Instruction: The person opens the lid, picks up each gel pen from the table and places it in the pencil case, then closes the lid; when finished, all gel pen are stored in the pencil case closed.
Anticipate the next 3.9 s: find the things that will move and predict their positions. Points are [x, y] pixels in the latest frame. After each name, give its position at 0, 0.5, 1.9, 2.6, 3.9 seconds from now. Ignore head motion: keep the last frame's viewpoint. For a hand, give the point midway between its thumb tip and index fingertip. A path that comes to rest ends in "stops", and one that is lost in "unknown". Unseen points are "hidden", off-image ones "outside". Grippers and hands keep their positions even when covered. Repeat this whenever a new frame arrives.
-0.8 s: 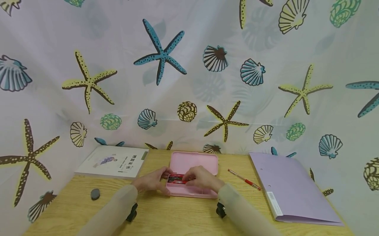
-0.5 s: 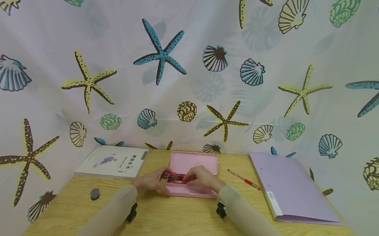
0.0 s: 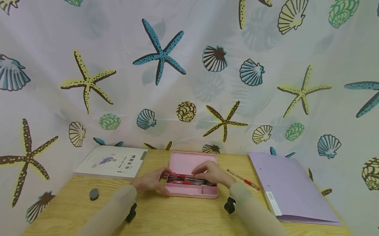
red gel pen: [243, 180] hidden [242, 179] [235, 174] [196, 179]
right hand: [184, 169] [204, 167] [227, 175] [222, 169] [191, 173]

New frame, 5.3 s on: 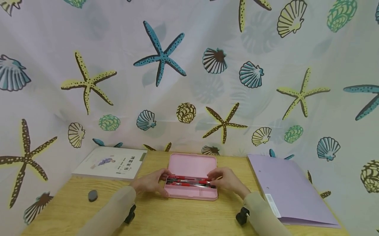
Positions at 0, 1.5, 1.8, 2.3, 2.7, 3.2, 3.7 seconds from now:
right hand: [197, 173] [202, 151] [203, 152] [202, 159] [193, 172] [185, 184] [182, 186]

